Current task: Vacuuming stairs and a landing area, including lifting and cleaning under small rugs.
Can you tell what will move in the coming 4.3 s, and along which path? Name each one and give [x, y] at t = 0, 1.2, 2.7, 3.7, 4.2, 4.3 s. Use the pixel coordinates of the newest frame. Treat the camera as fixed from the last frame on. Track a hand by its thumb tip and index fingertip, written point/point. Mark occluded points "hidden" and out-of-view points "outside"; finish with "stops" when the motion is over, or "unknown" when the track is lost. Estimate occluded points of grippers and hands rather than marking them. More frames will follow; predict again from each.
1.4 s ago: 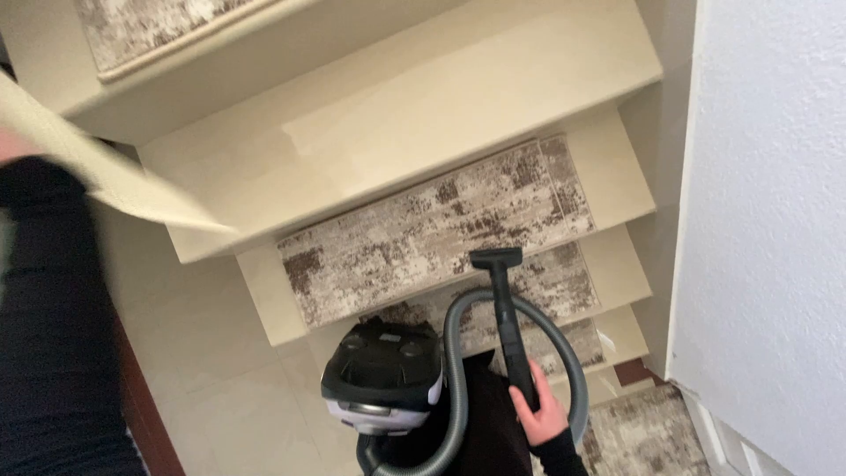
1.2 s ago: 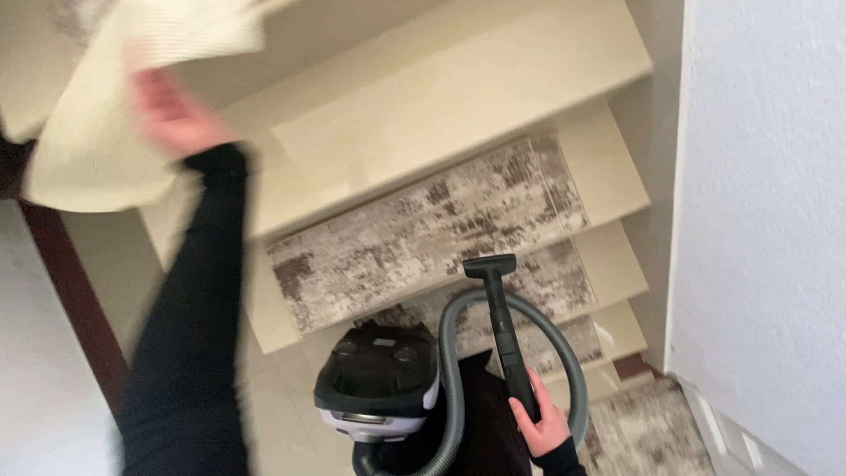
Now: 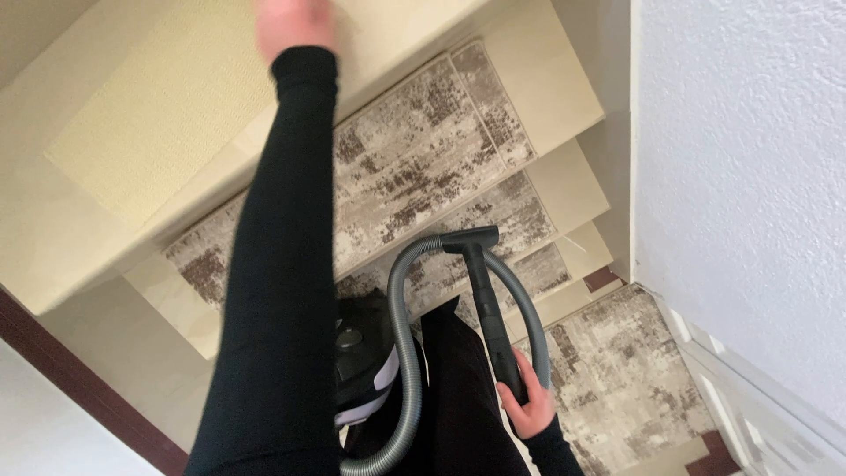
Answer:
black vacuum wand with nozzle and grey hose: [489, 315] [492, 327] [502, 350] [494, 361] stops
beige and brown mottled stair rug: [364, 178] [349, 199] hidden [327, 163] [335, 140] [337, 145]
left hand: [310, 4]/outside [288, 277]/[246, 270] unknown
right hand: [501, 384]/[515, 350] [502, 397]/[516, 361] [503, 410]/[519, 385] [496, 418]/[512, 392] stops

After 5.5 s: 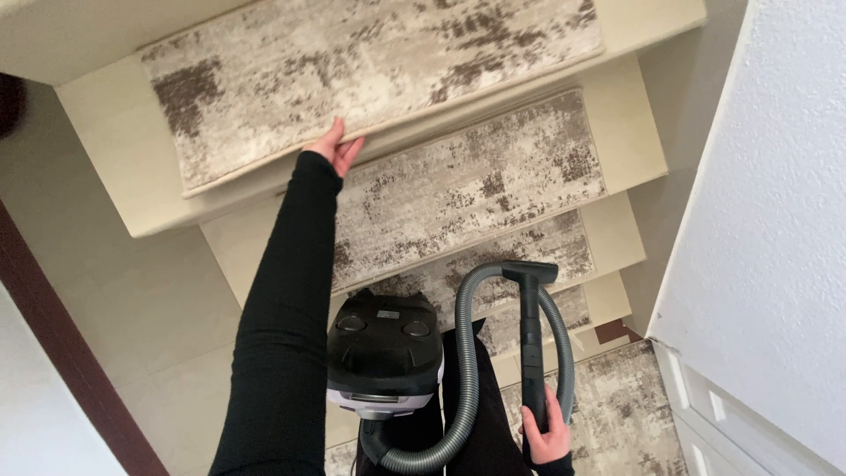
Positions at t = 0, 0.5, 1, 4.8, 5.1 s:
black vacuum wand with nozzle and grey hose: [531, 344] [535, 353] [553, 342] hidden [617, 250]
black and white canister vacuum cleaner: [383, 353] [383, 353] [381, 357] [355, 280] [368, 272]
left hand: [344, 124]/[347, 122] [350, 104]/[343, 130] [381, 378]/[362, 385] [382, 298]/[340, 314] [387, 267]/[349, 284]
right hand: [524, 410]/[544, 385] [528, 418]/[546, 394] [528, 429]/[559, 401] unknown

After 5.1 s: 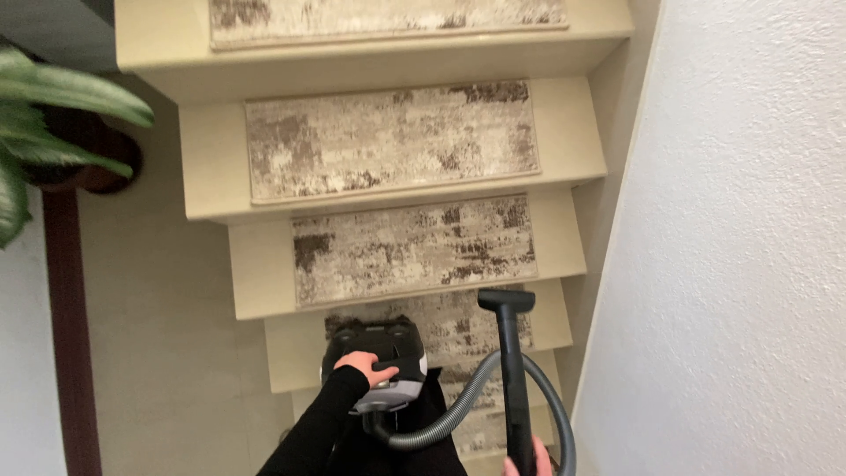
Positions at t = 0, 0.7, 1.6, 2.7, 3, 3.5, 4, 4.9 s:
black vacuum wand with nozzle and grey hose: [514, 381] [517, 220] [492, 210] [517, 137] [545, 245] [517, 215] [423, 130] [434, 215]
left hand: [400, 368]/[373, 373] [407, 272]/[398, 260] [431, 182]/[392, 171] [429, 182]/[394, 170] [433, 182]/[398, 169] [428, 179]/[395, 167] [416, 174]/[401, 167] [353, 182]/[311, 180]
right hand: [505, 460]/[528, 434] [510, 256]/[529, 234] [501, 251]/[511, 228] [519, 181]/[529, 160] [547, 284]/[563, 265] [516, 254]/[528, 231] [424, 167]/[436, 143] [440, 258]/[448, 229]

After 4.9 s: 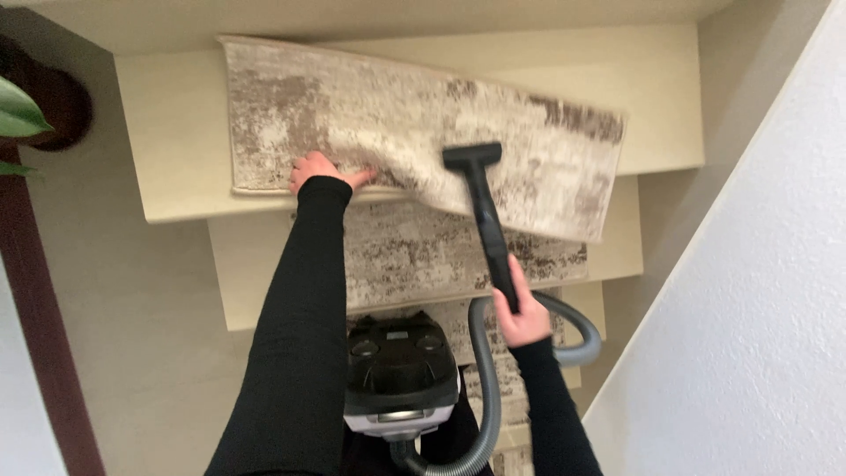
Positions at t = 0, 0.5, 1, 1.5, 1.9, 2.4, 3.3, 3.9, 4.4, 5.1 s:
black vacuum wand with nozzle and grey hose: [490, 231] [503, 169] [482, 120] [460, 126] [494, 205] [464, 262] [416, 234] [281, 148] [405, 203] [705, 265]
beige and brown mottled stair rug: [423, 135] [420, 114] [420, 114] [420, 114] [420, 114] [420, 114] [424, 124] [432, 119] [432, 119] [440, 133]
left hand: [374, 171]/[315, 164] [423, 175]/[400, 99] [425, 173]/[379, 94] [424, 177]/[381, 95] [407, 164]/[358, 94] [350, 182]/[268, 133] [334, 198]/[287, 132] [316, 189]/[258, 154] [314, 194]/[257, 153] [302, 193]/[251, 151]
right hand: [496, 290]/[509, 254] [507, 225]/[528, 191] [490, 179]/[504, 139] [469, 172]/[485, 136] [507, 284]/[530, 238] [481, 315]/[492, 271] [446, 297]/[453, 240] [307, 194]/[309, 150] [449, 251]/[443, 208] [689, 338]/[664, 350]

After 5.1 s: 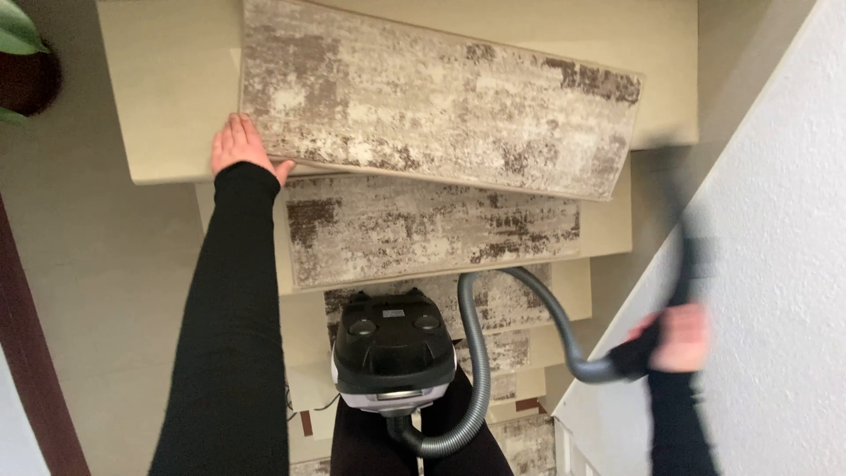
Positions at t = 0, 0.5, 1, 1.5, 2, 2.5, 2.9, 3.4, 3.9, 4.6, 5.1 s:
black vacuum wand with nozzle and grey hose: [685, 245] [544, 339] [547, 380] [571, 354] [677, 203] [697, 81] [717, 64] [646, 180] [611, 120] [492, 60] [396, 76]
beige and brown mottled stair rug: [439, 106] [423, 96] [506, 210] [429, 259] [414, 233] stops
cream mesh non-slip pad: hidden hidden hidden [417, 131] [412, 145] [401, 304] [403, 301] [411, 299] [412, 300] [411, 299] [405, 304]
left hand: [294, 162]/[242, 114] [376, 152]/[390, 122] [418, 264]/[430, 238] [376, 255]/[372, 256] [402, 180]/[402, 171] [379, 344]/[377, 338] [373, 336]/[369, 339] [384, 332]/[381, 326] [386, 340]/[383, 335] [400, 342]/[399, 339] [407, 349]/[407, 351]
right hand: [666, 313]/[643, 325] [544, 414]/[562, 389] [542, 467]/[542, 443] [557, 430]/[582, 412] [673, 246]/[688, 228] [693, 113]/[711, 95] [718, 91]/[733, 74] [655, 216]/[665, 194] [617, 172]/[633, 142] [496, 99]/[516, 77] [401, 113]/[421, 89]

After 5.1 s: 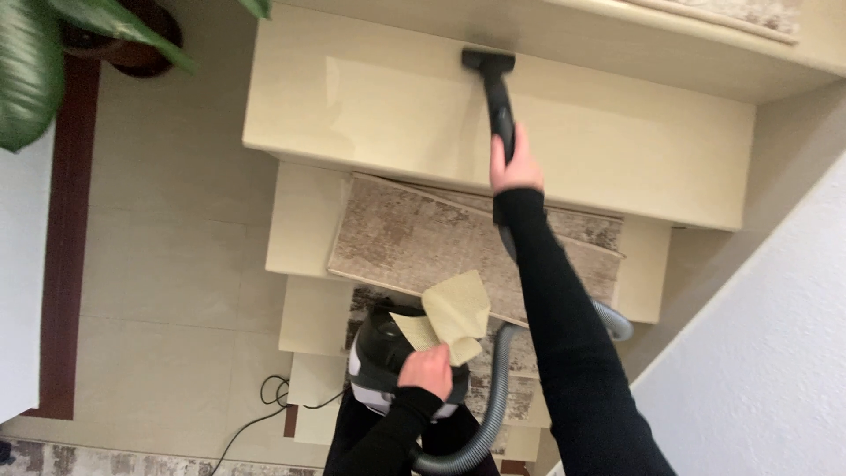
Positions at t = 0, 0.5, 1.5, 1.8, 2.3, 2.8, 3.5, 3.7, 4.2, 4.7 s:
black vacuum wand with nozzle and grey hose: [500, 108] [326, 60] [323, 170] [481, 185] [743, 276] [656, 419] [613, 421] [609, 421] [589, 405] [583, 410]
cream mesh non-slip pad: [449, 317] [450, 322] [446, 324] [441, 320] [444, 319] [393, 239] [698, 112] [541, 154] [489, 148] [496, 146]
left hand: [443, 360]/[443, 361] [459, 372]/[459, 374] [458, 373]/[459, 372] [441, 373]/[440, 377] [429, 363]/[422, 354] [482, 243]/[489, 235] [641, 127]/[660, 130] [495, 206]/[515, 167] [467, 168]/[450, 131] [544, 179]/[530, 133]
right hand: [497, 140]/[516, 124] [334, 89]/[347, 65] [350, 209]/[356, 171] [505, 226]/[511, 192] [741, 308]/[752, 295] [635, 455]/[654, 446] [594, 465]/[613, 453] [590, 467]/[609, 455] [573, 452]/[597, 438] [564, 462]/[589, 449]

